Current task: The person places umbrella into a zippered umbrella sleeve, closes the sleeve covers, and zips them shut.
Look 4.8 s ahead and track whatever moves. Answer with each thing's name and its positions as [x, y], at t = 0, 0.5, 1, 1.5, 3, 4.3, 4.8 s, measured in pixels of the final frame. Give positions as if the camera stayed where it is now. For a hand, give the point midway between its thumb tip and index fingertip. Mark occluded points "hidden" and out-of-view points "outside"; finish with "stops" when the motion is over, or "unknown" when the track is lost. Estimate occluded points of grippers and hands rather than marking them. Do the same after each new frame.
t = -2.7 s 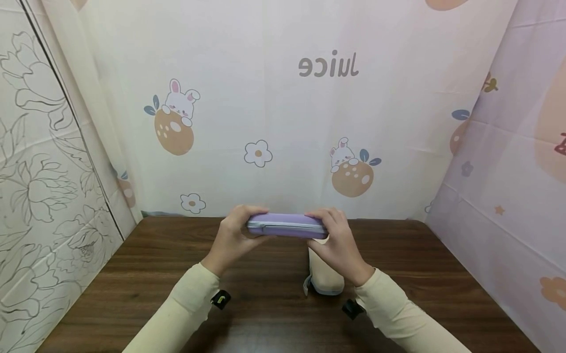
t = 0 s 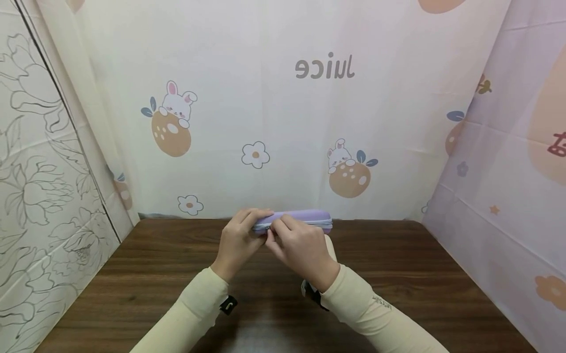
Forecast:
purple zippered case: [291, 222] [287, 221] [285, 220] [285, 221] [281, 216] stops
right hand: [283, 235] [294, 232] [301, 231] [302, 230] [329, 224] stops

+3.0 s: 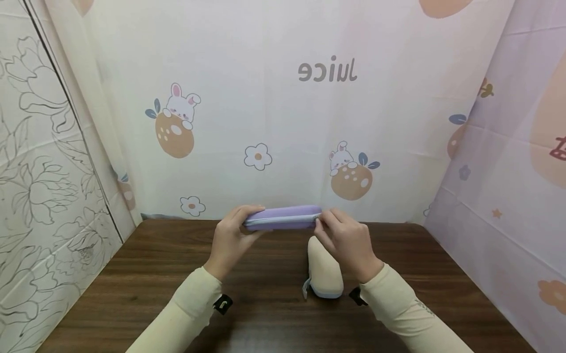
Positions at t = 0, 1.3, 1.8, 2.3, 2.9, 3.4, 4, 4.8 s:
purple zippered case: [283, 218] [282, 219] [283, 220] [282, 220] [280, 221] [284, 221] [288, 226] [292, 228]
left hand: [274, 222] [272, 222] [274, 222] [274, 223] [271, 222] [275, 223] [279, 225] [288, 228]
right hand: [331, 226] [333, 229] [334, 228] [334, 226] [333, 217] [319, 225] [317, 231] [311, 231]

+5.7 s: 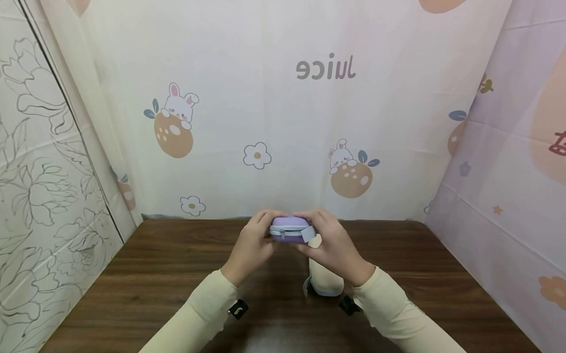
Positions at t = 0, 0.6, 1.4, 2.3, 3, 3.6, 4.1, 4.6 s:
purple zippered case: [289, 228] [287, 227] [285, 227] [281, 225] stops
right hand: [304, 231] [296, 239] [298, 238] [308, 236] [315, 236] [318, 236] [316, 237] [316, 229]

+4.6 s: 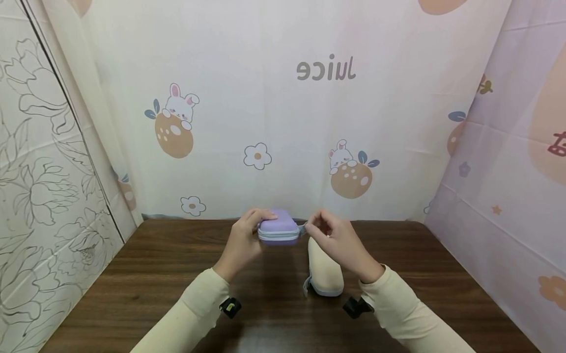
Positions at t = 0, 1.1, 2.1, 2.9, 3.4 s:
purple zippered case: [278, 227] [283, 229] [285, 230] [277, 251] [273, 262]
left hand: [281, 229] [287, 238] [277, 220] [277, 245] [274, 257]
right hand: [316, 229] [303, 225] [305, 223] [294, 246] [291, 260]

